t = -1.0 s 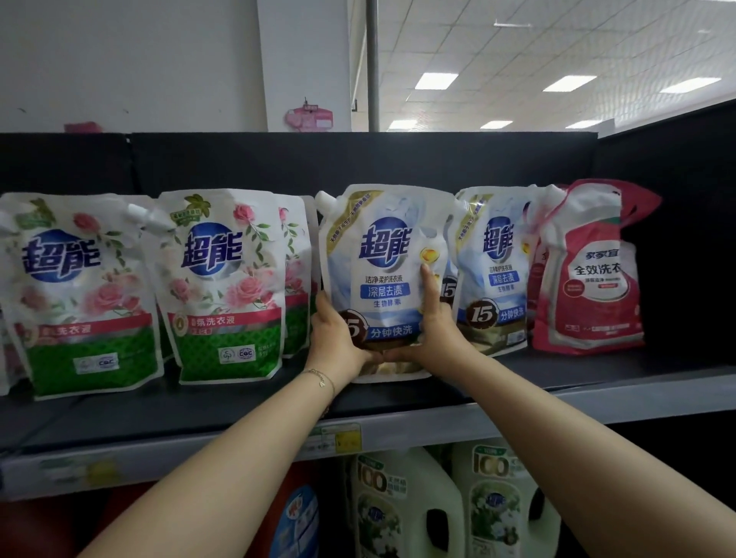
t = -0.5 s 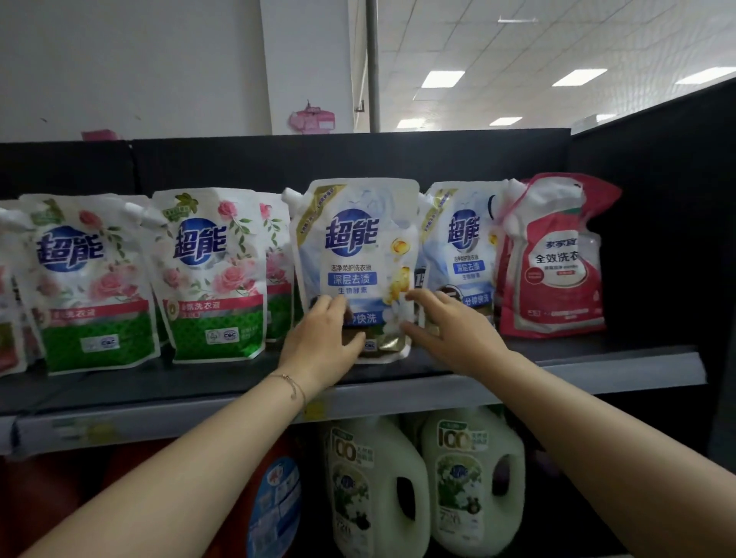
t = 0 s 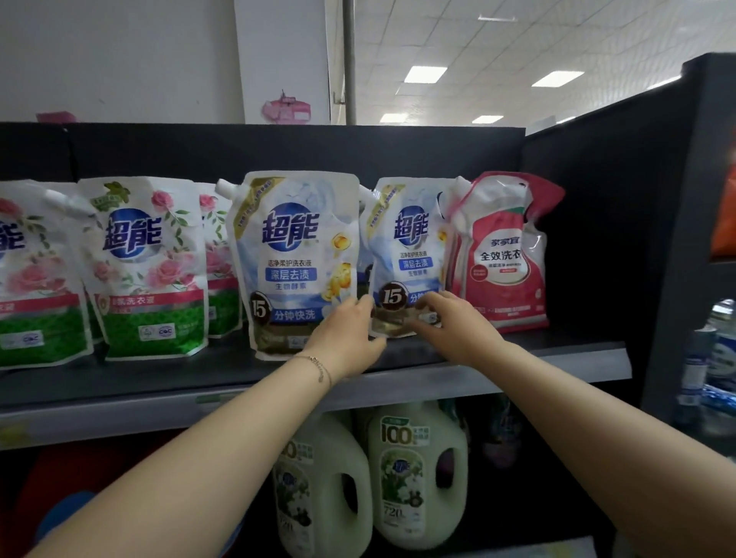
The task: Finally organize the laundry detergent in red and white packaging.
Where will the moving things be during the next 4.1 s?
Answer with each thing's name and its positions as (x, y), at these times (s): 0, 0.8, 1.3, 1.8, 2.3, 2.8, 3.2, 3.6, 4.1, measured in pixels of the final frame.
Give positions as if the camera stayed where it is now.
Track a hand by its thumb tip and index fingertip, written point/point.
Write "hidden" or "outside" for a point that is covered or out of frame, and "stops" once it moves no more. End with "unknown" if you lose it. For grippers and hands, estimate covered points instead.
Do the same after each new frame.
left hand: (388, 331)/(376, 314) (416, 347)/(386, 282) (410, 339)/(387, 274) (407, 312)/(389, 277) (480, 305)/(461, 251) (484, 310)/(471, 235) (491, 315)/(448, 249) (496, 318)/(458, 280) (494, 303)/(475, 243)
right hand: (409, 318)/(415, 304) (410, 326)/(429, 276) (412, 324)/(423, 282) (430, 311)/(429, 308) (512, 297)/(514, 290) (499, 295)/(545, 240) (515, 258)/(526, 264) (514, 267)/(545, 259) (513, 261)/(531, 231)

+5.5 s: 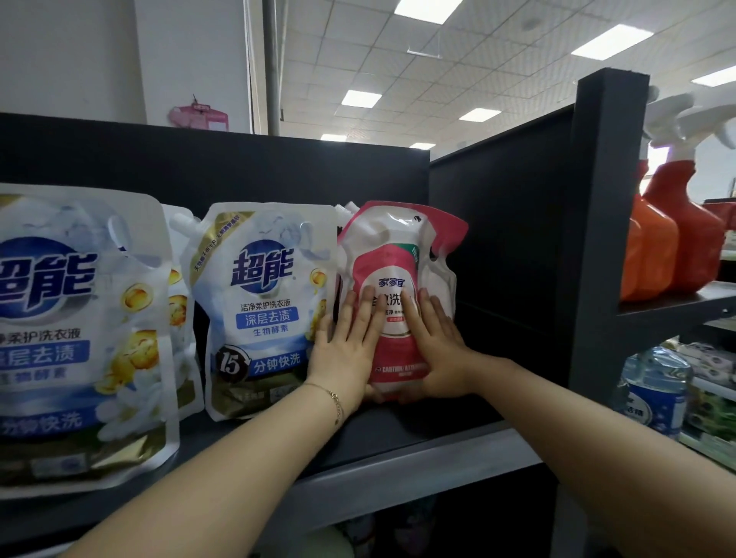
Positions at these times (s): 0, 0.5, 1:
left hand: (386, 390)/(378, 294) (372, 369)/(383, 291) (252, 375)/(277, 295)
right hand: (391, 398)/(403, 289) (420, 360)/(404, 289) (307, 391)/(302, 375)

